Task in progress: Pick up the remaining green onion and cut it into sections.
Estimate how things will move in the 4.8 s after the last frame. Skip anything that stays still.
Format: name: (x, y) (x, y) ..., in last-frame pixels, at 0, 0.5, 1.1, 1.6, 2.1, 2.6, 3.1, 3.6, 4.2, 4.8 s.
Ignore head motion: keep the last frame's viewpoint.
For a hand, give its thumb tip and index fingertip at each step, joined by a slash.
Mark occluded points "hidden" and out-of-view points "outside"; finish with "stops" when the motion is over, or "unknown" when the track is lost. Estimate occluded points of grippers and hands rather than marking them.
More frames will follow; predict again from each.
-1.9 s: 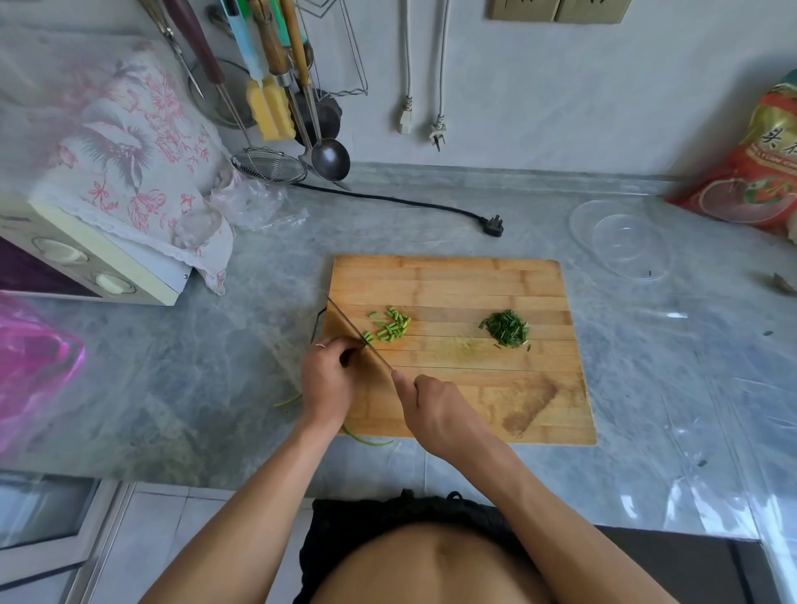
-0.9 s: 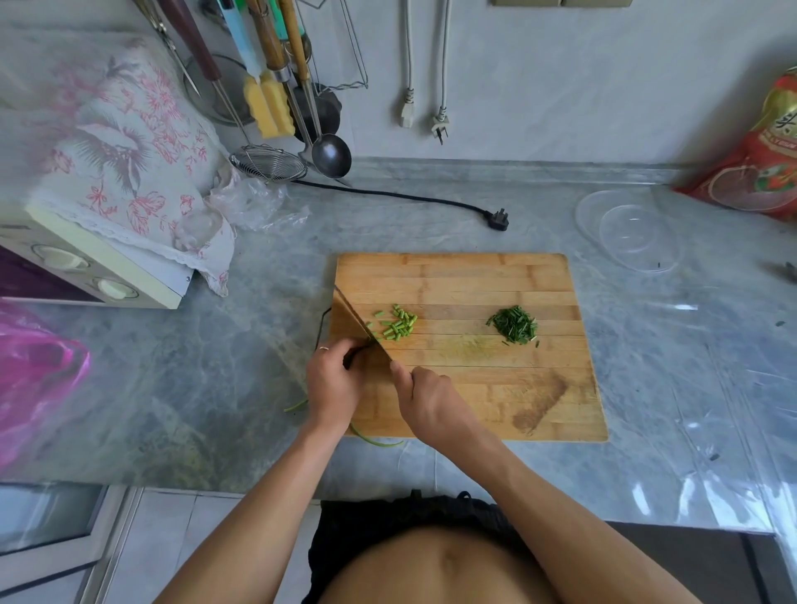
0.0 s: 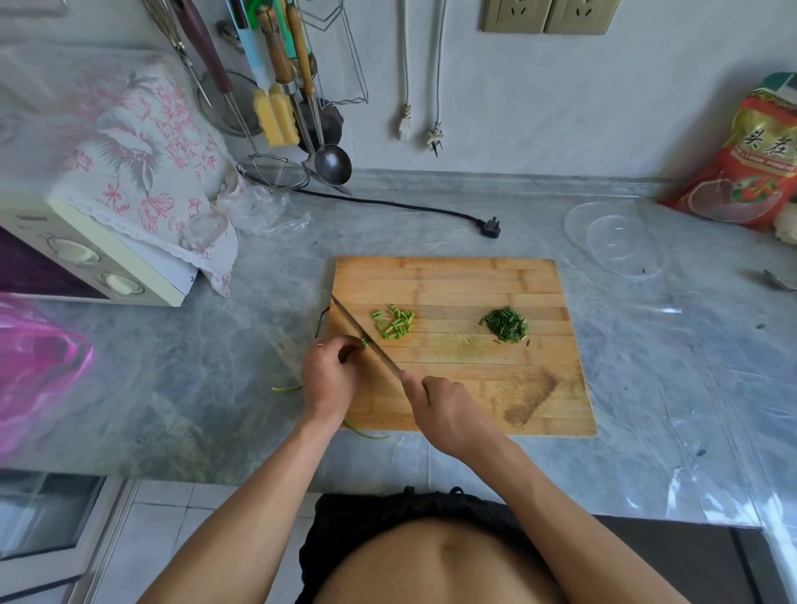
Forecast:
kitchen cleaver: (381, 355) (376, 357) (375, 355) (385, 342) (382, 344) (378, 349) (373, 350) (380, 337) (375, 352) (357, 346)
right hand: (399, 368)/(418, 406) (418, 372)/(405, 378) (391, 369)/(417, 402) (401, 351)/(413, 391) (400, 360)/(418, 397) (414, 349)/(408, 390) (399, 354)/(395, 382) (398, 352)/(406, 384) (397, 368)/(422, 404) (383, 358)/(391, 392)

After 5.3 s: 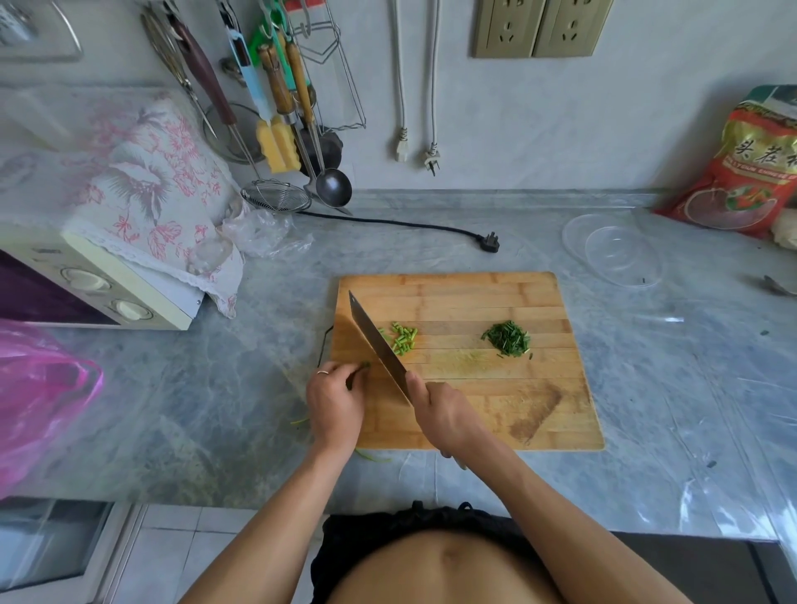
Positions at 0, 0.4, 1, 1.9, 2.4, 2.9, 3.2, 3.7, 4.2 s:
kitchen cleaver: (390, 359) (384, 371) (374, 378) (390, 361) (380, 371) (368, 366) (387, 354) (374, 375) (368, 377)
left hand: (362, 372)/(364, 367) (356, 382)/(364, 369) (356, 381)/(363, 371) (355, 387)/(358, 377) (355, 378)/(361, 364) (361, 375)/(365, 368) (357, 372)/(360, 366) (352, 378)/(359, 367) (351, 383)/(357, 372)
right hand: (406, 369)/(421, 414) (405, 388)/(429, 426) (399, 394)/(427, 428) (408, 372)/(428, 418) (400, 387)/(426, 423) (426, 373)/(436, 346) (402, 365)/(409, 414) (395, 392)/(425, 428) (393, 390)/(421, 426)

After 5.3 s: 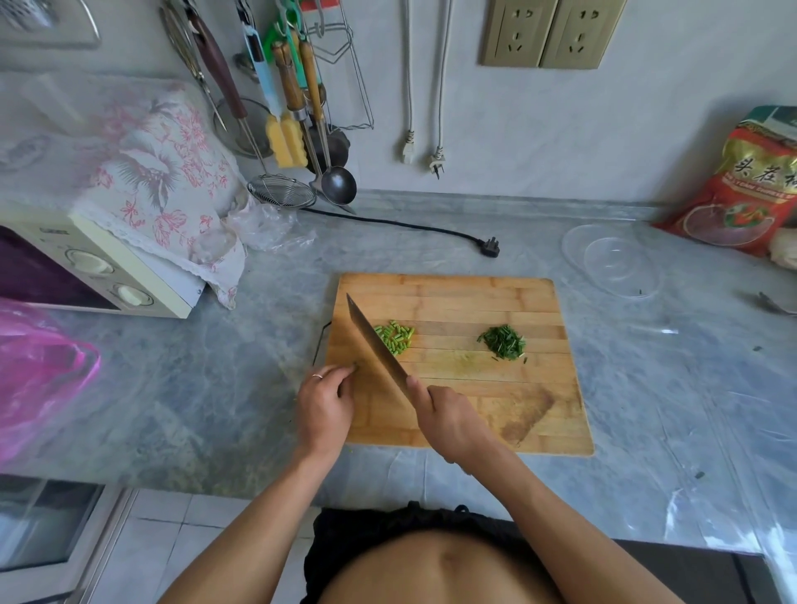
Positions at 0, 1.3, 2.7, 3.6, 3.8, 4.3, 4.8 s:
kitchen cleaver: (389, 361) (382, 366) (366, 375) (372, 359) (382, 364) (385, 385) (370, 394)
right hand: (407, 375)/(426, 419) (404, 376)/(405, 416) (419, 391)/(406, 340) (390, 375)/(400, 409) (398, 379)/(408, 415) (406, 402)/(426, 443) (388, 410)/(406, 445)

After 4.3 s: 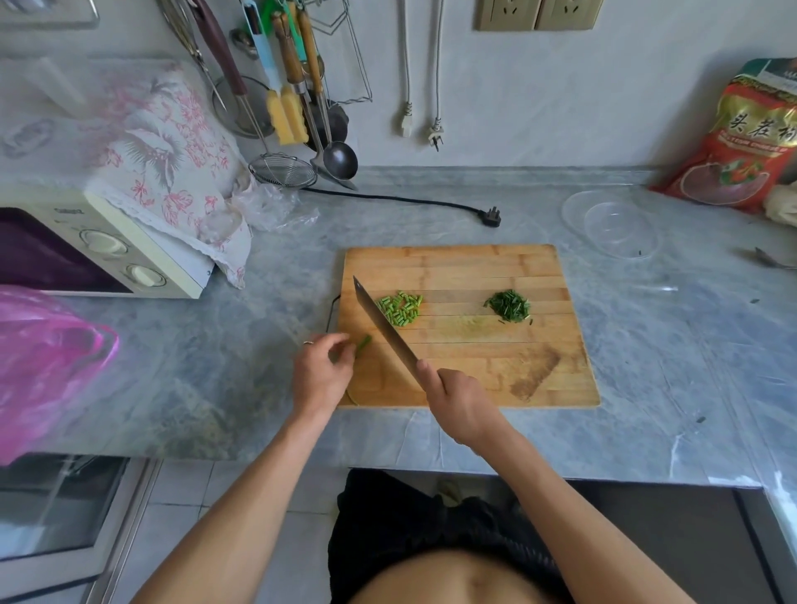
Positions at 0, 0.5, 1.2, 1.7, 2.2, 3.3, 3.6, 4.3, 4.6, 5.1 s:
kitchen cleaver: (398, 345) (384, 355) (369, 345) (392, 327) (397, 340) (378, 348) (393, 329) (381, 353) (374, 359) (367, 354)
right hand: (420, 360)/(440, 397) (402, 368)/(421, 402) (404, 344)/(391, 384) (407, 339)/(417, 378) (414, 350)/(432, 395) (412, 347)/(401, 386) (410, 341)/(418, 387) (402, 370)/(429, 407) (392, 374)/(411, 408) (384, 368)/(404, 399)

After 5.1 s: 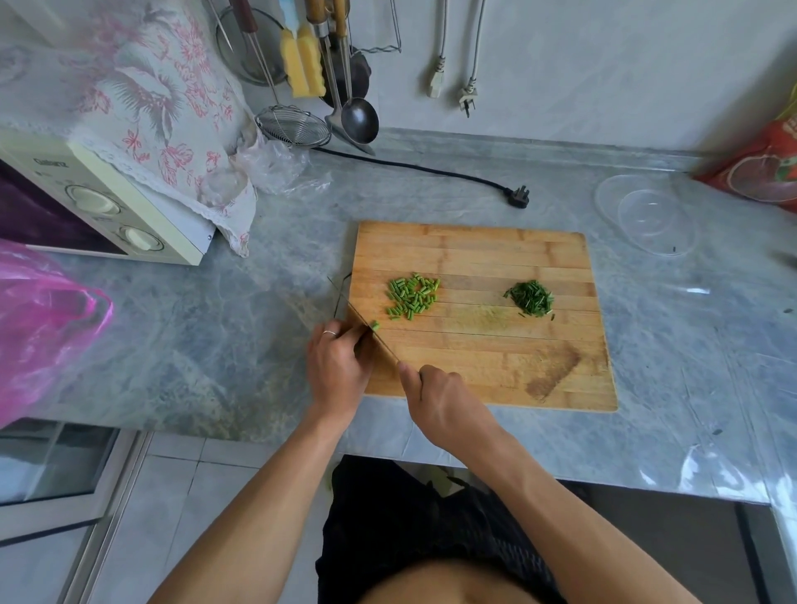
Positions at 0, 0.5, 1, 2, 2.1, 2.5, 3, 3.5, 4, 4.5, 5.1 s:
kitchen cleaver: (382, 345) (401, 327) (411, 333) (429, 341) (429, 341) (440, 339) (421, 334) (445, 326) (410, 346) (396, 353) (387, 351)
bunch of green onion stalks: (362, 340) (360, 345) (353, 338) (360, 336) (359, 333) (371, 313) (351, 331) (354, 326) (353, 339) stops
left hand: (366, 338)/(369, 335) (361, 339)/(365, 338) (361, 333)/(364, 329) (367, 340)/(369, 335) (369, 335)/(367, 332) (375, 312)/(380, 312) (364, 331)/(371, 323) (359, 325)/(369, 317) (359, 341)/(359, 329) (357, 335)/(360, 328) (351, 341)/(356, 332)
right hand: (401, 362)/(418, 393) (417, 345)/(424, 387) (430, 347)/(440, 395) (451, 356)/(454, 407) (452, 357)/(454, 407) (463, 362)/(463, 408) (448, 352)/(449, 400) (468, 344)/(470, 392) (432, 364)/(445, 405) (421, 367)/(428, 403) (409, 369)/(422, 403)

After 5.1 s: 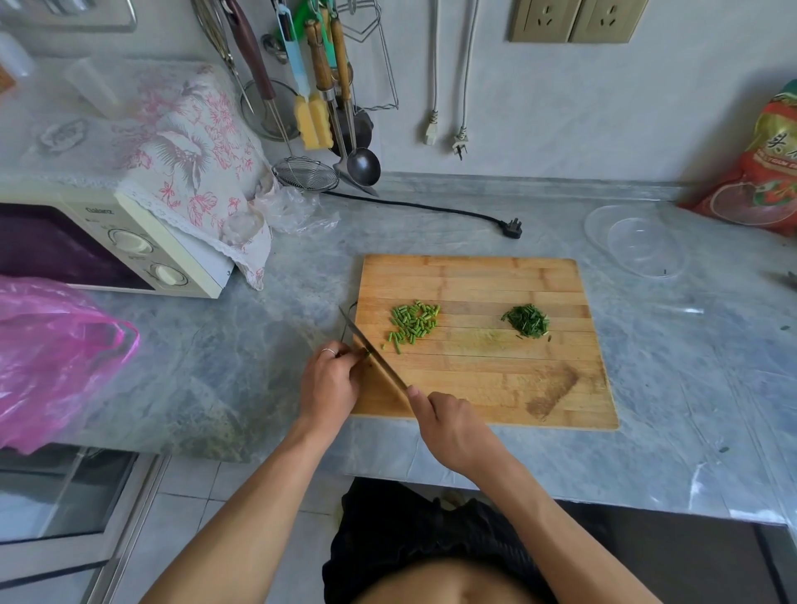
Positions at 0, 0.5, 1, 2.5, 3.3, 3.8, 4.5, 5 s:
kitchen cleaver: (389, 370) (384, 366) (405, 355) (400, 371) (394, 348) (423, 342) (415, 347) (401, 347)
bunch of green onion stalks: (359, 362) (361, 360) (361, 366) (368, 364) (367, 364) (368, 361) (379, 366) (301, 362)
left hand: (356, 364)/(362, 356) (360, 366)/(365, 360) (360, 365)/(364, 368) (370, 363)/(376, 356) (368, 363)/(373, 366) (364, 358)/(370, 351) (385, 363)/(384, 365) (301, 358)/(303, 353)
right hand: (409, 386)/(423, 421) (457, 379)/(453, 341) (418, 371)/(421, 407) (458, 378)/(432, 350) (406, 354)/(424, 392) (439, 353)/(444, 396) (432, 357)/(439, 405) (422, 358)/(433, 400)

